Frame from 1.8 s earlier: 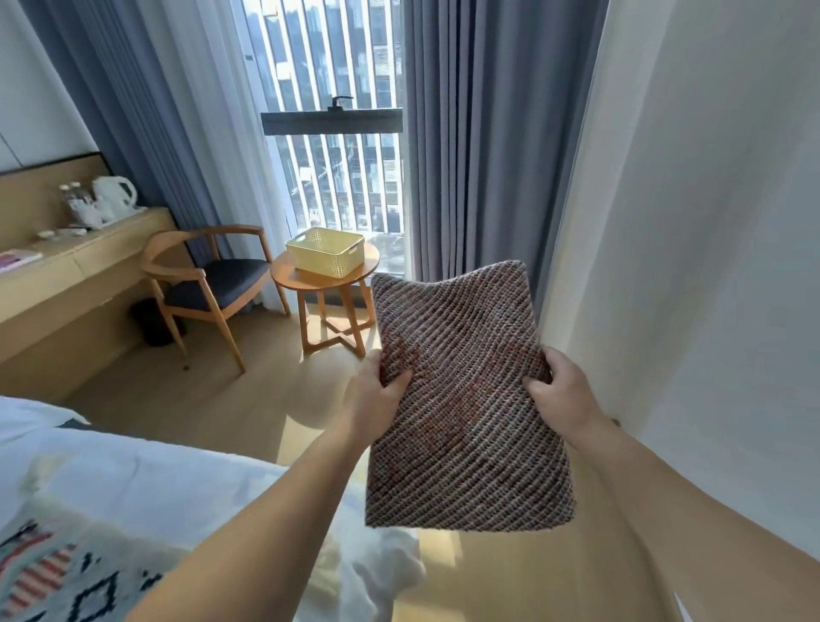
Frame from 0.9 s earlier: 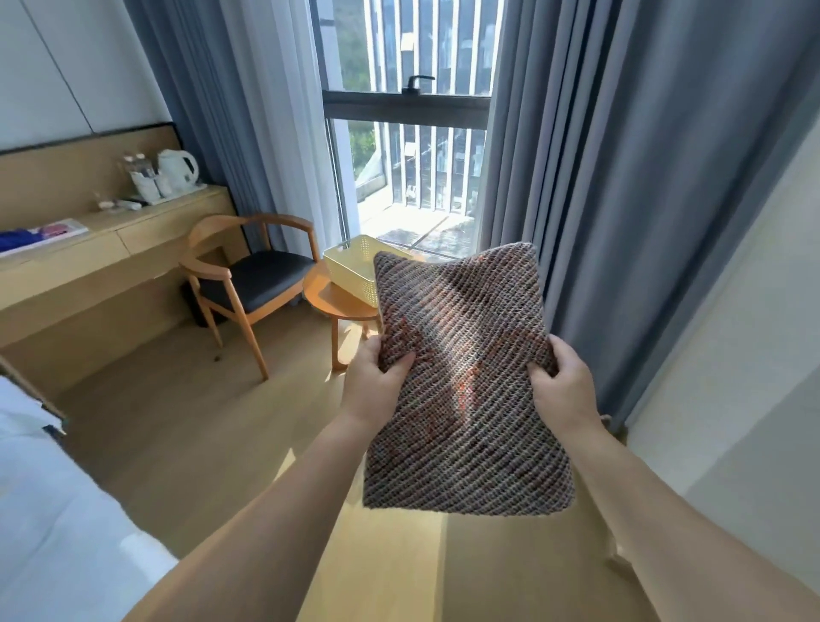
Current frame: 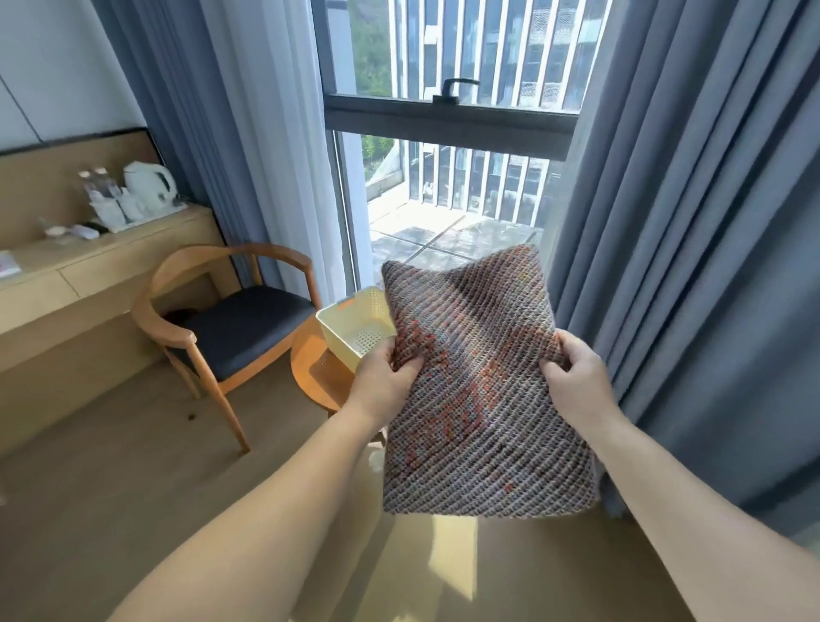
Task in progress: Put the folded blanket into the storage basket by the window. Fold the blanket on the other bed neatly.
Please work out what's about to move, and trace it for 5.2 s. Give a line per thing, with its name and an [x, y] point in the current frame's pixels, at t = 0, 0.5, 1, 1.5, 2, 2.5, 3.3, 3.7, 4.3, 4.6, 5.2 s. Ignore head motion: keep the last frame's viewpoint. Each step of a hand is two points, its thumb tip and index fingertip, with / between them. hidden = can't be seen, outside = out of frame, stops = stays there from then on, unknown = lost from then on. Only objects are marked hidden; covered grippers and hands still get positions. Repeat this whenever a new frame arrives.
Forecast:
patterned knit blanket with tassels: [482, 389] [464, 278] [444, 249] [401, 242] [382, 316] [378, 328] [374, 340] [384, 324] [384, 324] [384, 324] hidden
left hand: [424, 351]/[420, 340] [423, 263]/[417, 257] [409, 236]/[402, 235] [373, 242]/[369, 237] [353, 321]/[351, 321] [363, 324]/[351, 314] [379, 346]/[361, 346] [364, 310]/[354, 314] [323, 303]/[301, 308] [299, 346]/[267, 357] unknown
right hand: [543, 361]/[529, 338] [503, 260]/[488, 242] [474, 236]/[463, 226] [429, 234]/[420, 226] [398, 297]/[392, 291] [380, 315]/[368, 303] [390, 345]/[387, 333] [389, 310]/[387, 312] [376, 261]/[362, 256] [354, 280]/[338, 281] outside

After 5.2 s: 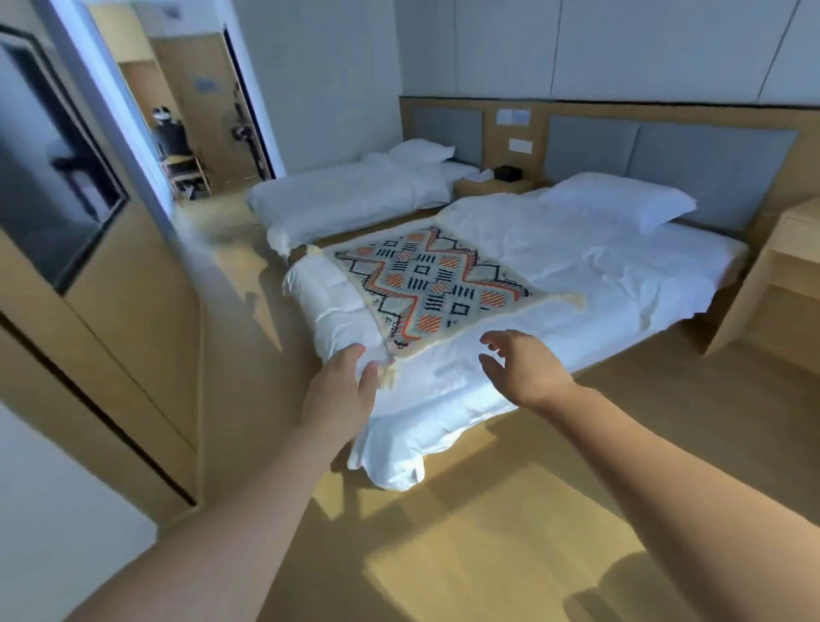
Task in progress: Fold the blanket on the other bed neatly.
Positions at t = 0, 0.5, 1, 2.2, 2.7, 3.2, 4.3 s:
patterned knit blanket with tassels: [429, 276] [429, 276] [429, 276] [429, 276] [429, 276] [429, 276] [434, 296]
left hand: [373, 361]/[363, 356] [278, 332]/[274, 324] [302, 271]/[299, 269] [351, 242]/[358, 238] [396, 242]/[403, 238] [444, 288]/[453, 281] [463, 302]/[471, 295]
right hand: [482, 352]/[483, 334] [360, 325]/[361, 318] [365, 271]/[366, 272] [388, 266]/[388, 271] [418, 273]/[425, 276] [437, 301]/[453, 303] [534, 296]/[537, 298]

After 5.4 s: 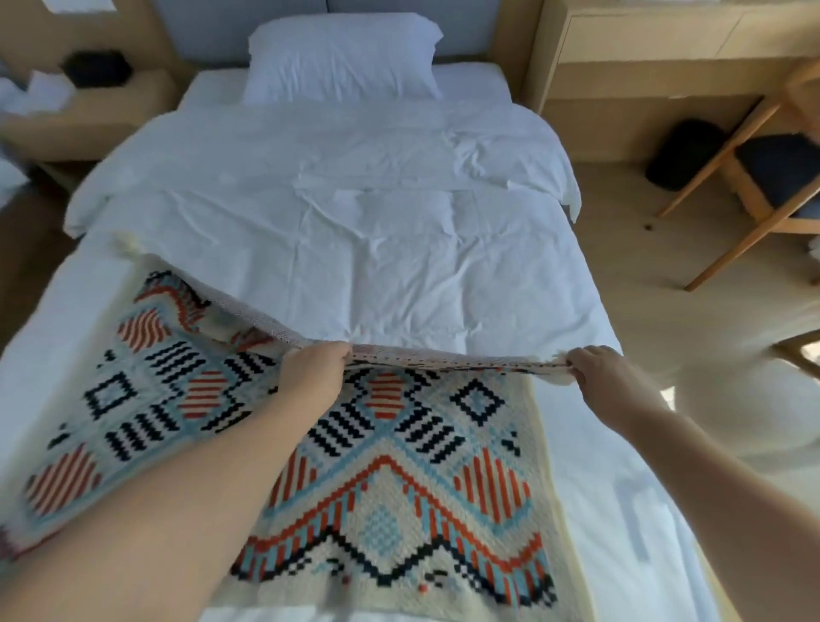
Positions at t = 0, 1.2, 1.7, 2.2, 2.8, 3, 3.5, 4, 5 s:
patterned knit blanket with tassels: [275, 442] [293, 451] [305, 464] [313, 449] [313, 449] [313, 449] [313, 449] [313, 449] [244, 464]
left hand: [333, 350]/[346, 352] [324, 617]/[331, 614] outside outside outside outside outside [58, 424]/[62, 393] [61, 367]/[77, 360]
right hand: [580, 365]/[574, 371] outside outside outside outside outside [83, 543]/[81, 568] [129, 387]/[158, 366] [79, 381]/[72, 376]

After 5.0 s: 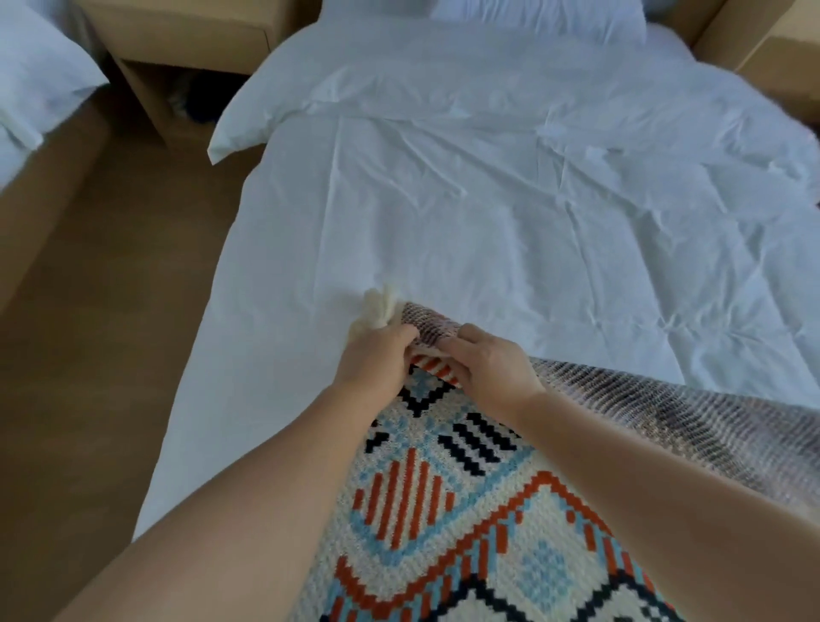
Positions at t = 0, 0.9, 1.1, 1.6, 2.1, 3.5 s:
patterned knit blanket with tassels: [564, 475] [617, 485] [623, 497] [627, 507] stops
left hand: [405, 341]/[416, 332] outside/[308, 620] outside outside/[365, 620] outside/[663, 582] outside
right hand: [450, 363]/[440, 355] [600, 598]/[555, 543] outside/[559, 600] outside/[615, 608] outside/[769, 609] outside

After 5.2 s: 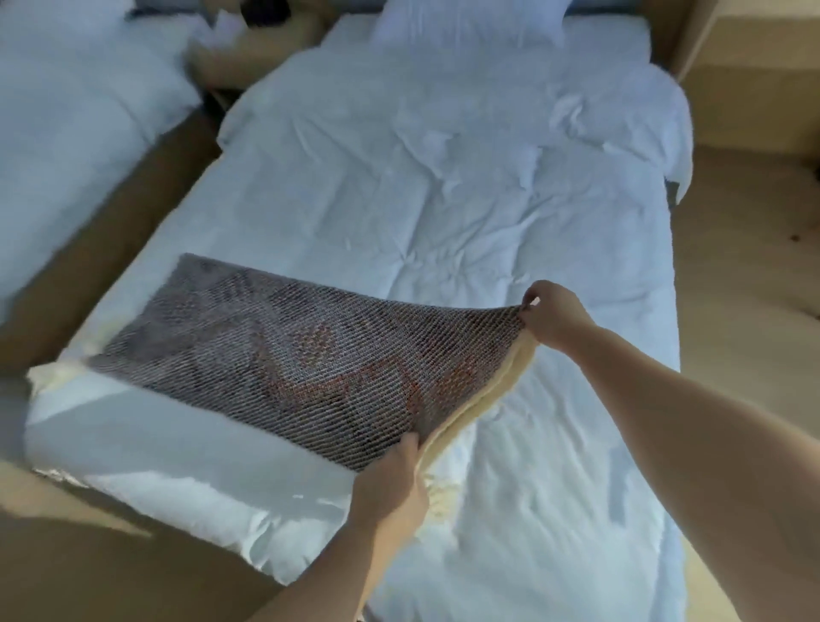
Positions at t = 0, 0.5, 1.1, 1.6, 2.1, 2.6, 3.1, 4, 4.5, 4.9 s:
patterned knit blanket with tassels: [333, 359] [208, 361] [145, 373] [148, 356] [147, 324] [179, 334] [199, 350] [227, 341] stops
left hand: [419, 467]/[414, 445] [183, 461]/[191, 445] [42, 449]/[54, 445] outside outside [55, 344]/[65, 344] [79, 348]/[84, 351] [229, 370]/[235, 347] [260, 466]/[280, 438] [279, 436]/[287, 413]
right hand: [530, 309]/[522, 308] [395, 266]/[371, 268] [220, 257]/[217, 234] [151, 183]/[154, 201] [111, 170]/[119, 186] [137, 217]/[151, 228] [169, 243]/[182, 248] [278, 297]/[308, 276] [272, 340]/[294, 315] [303, 295]/[320, 282]

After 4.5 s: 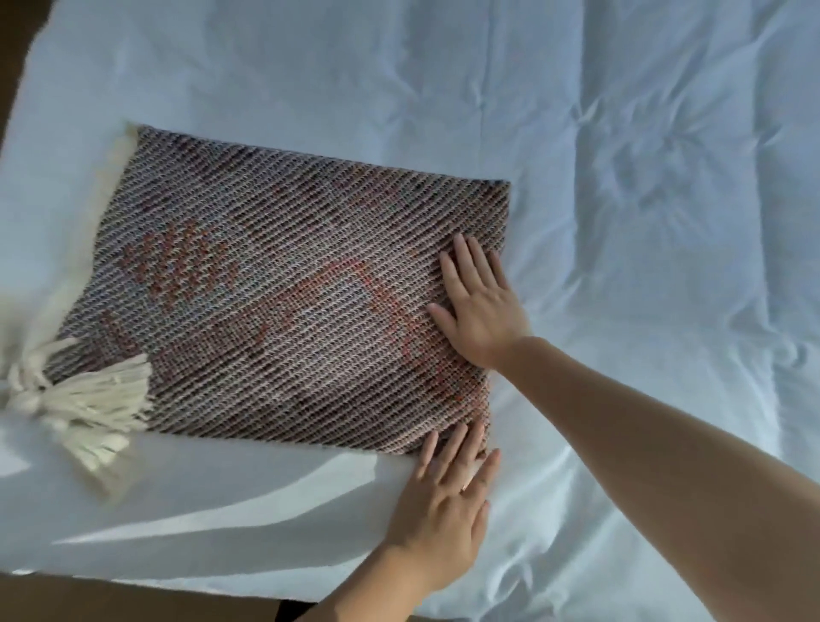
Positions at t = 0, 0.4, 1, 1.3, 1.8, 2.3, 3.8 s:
patterned knit blanket with tassels: [301, 295] [304, 297] [225, 295] [166, 294] [148, 295] [134, 288] [144, 291]
left hand: [487, 507]/[491, 452] [499, 453]/[491, 411] [266, 441]/[262, 396] [92, 410]/[90, 369] [13, 400]/[23, 356] [45, 299]/[21, 255] [69, 256]/[68, 245]
right hand: [430, 295]/[449, 244] [474, 204]/[490, 177] [318, 112]/[343, 75] [178, 101]/[219, 65] [86, 133]/[125, 109] [85, 160]/[122, 132] [199, 301]/[242, 276]

